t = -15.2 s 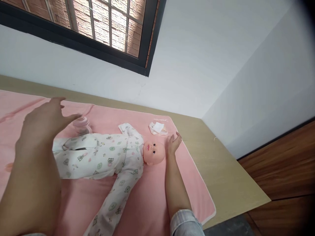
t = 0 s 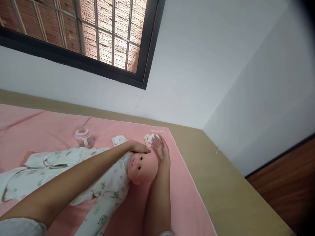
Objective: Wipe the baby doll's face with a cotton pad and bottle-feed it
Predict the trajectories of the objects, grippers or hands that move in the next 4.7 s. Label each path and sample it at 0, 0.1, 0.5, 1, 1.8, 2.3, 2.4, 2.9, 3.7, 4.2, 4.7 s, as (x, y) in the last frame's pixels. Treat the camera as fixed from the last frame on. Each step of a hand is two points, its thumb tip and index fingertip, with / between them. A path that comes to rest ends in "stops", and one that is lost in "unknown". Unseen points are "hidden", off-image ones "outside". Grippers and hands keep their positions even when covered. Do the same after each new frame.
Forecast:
white cotton pad: (154, 138) (154, 138) (154, 138) (154, 138) (150, 143) (128, 171) (128, 170) (123, 165) (123, 160) (124, 166) (129, 171)
right hand: (162, 138)/(158, 135) (166, 139)/(163, 136) (163, 142)/(160, 144) (158, 142)/(156, 144) (155, 140)/(157, 141) (130, 172)/(132, 163) (130, 170)/(131, 162) (130, 161)/(129, 153) (124, 155)/(123, 139) (147, 147)/(147, 134) (152, 145)/(151, 141)

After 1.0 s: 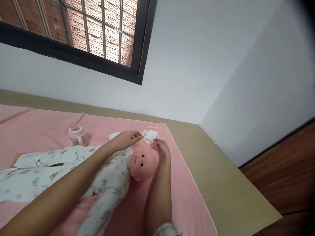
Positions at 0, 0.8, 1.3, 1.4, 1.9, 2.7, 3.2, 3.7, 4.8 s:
white cotton pad: (152, 135) (147, 139) (126, 167) (126, 167) (121, 162) (120, 157) (122, 162) (128, 167) (128, 164)
left hand: (144, 136)/(141, 140) (125, 140)/(126, 127) (120, 165)/(127, 157) (120, 166)/(124, 161) (117, 163)/(116, 165) (121, 155)/(120, 156) (123, 159)/(124, 160) (127, 163)/(131, 165) (128, 159)/(130, 162)
right hand: (156, 138)/(154, 140) (152, 136)/(154, 137) (128, 168)/(130, 159) (129, 167)/(129, 158) (128, 158)/(126, 150) (121, 152)/(120, 135) (144, 143)/(144, 130) (150, 141)/(149, 137) (147, 141)/(146, 139)

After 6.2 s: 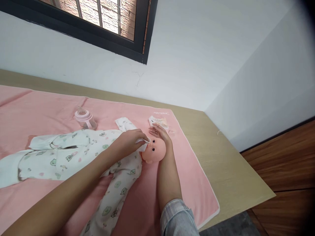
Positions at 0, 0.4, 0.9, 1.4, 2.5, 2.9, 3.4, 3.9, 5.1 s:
white cotton pad: (143, 146) (144, 146) (143, 144) (140, 147) (141, 143) (142, 143) (145, 144) (145, 144) (138, 132)
left hand: (144, 141)/(148, 143) (145, 141)/(149, 144) (143, 139)/(148, 141) (139, 145)/(145, 147) (141, 140)/(144, 141) (141, 139)/(145, 141) (141, 140)/(149, 145) (143, 139)/(149, 142) (136, 138)/(135, 127)
right hand: (155, 127)/(154, 124) (154, 126)/(153, 125) (155, 126)/(154, 124) (155, 127)/(154, 125) (154, 127)/(154, 124) (154, 126)/(154, 124) (154, 126)/(154, 125) (154, 127)/(154, 125) (147, 127)/(143, 129)

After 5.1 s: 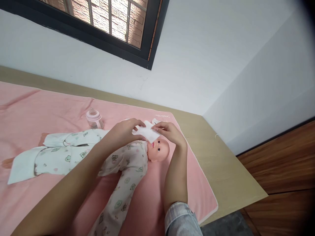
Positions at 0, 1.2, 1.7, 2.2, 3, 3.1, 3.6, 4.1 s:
pink baby bottle: (95, 120) (95, 120) (94, 120) (93, 119) (139, 119) (142, 122) (144, 121) (145, 121)
white cotton pad: (148, 132) (164, 124) stops
clear plastic bottle cap: (173, 133) (173, 133) (173, 133) (173, 128) (172, 111) (166, 111) (152, 114) (152, 114)
left hand: (146, 138)/(144, 128) (92, 113)/(71, 97) unknown
right hand: (155, 128)/(152, 130) (178, 129)/(176, 126) (159, 130)/(162, 129) unknown

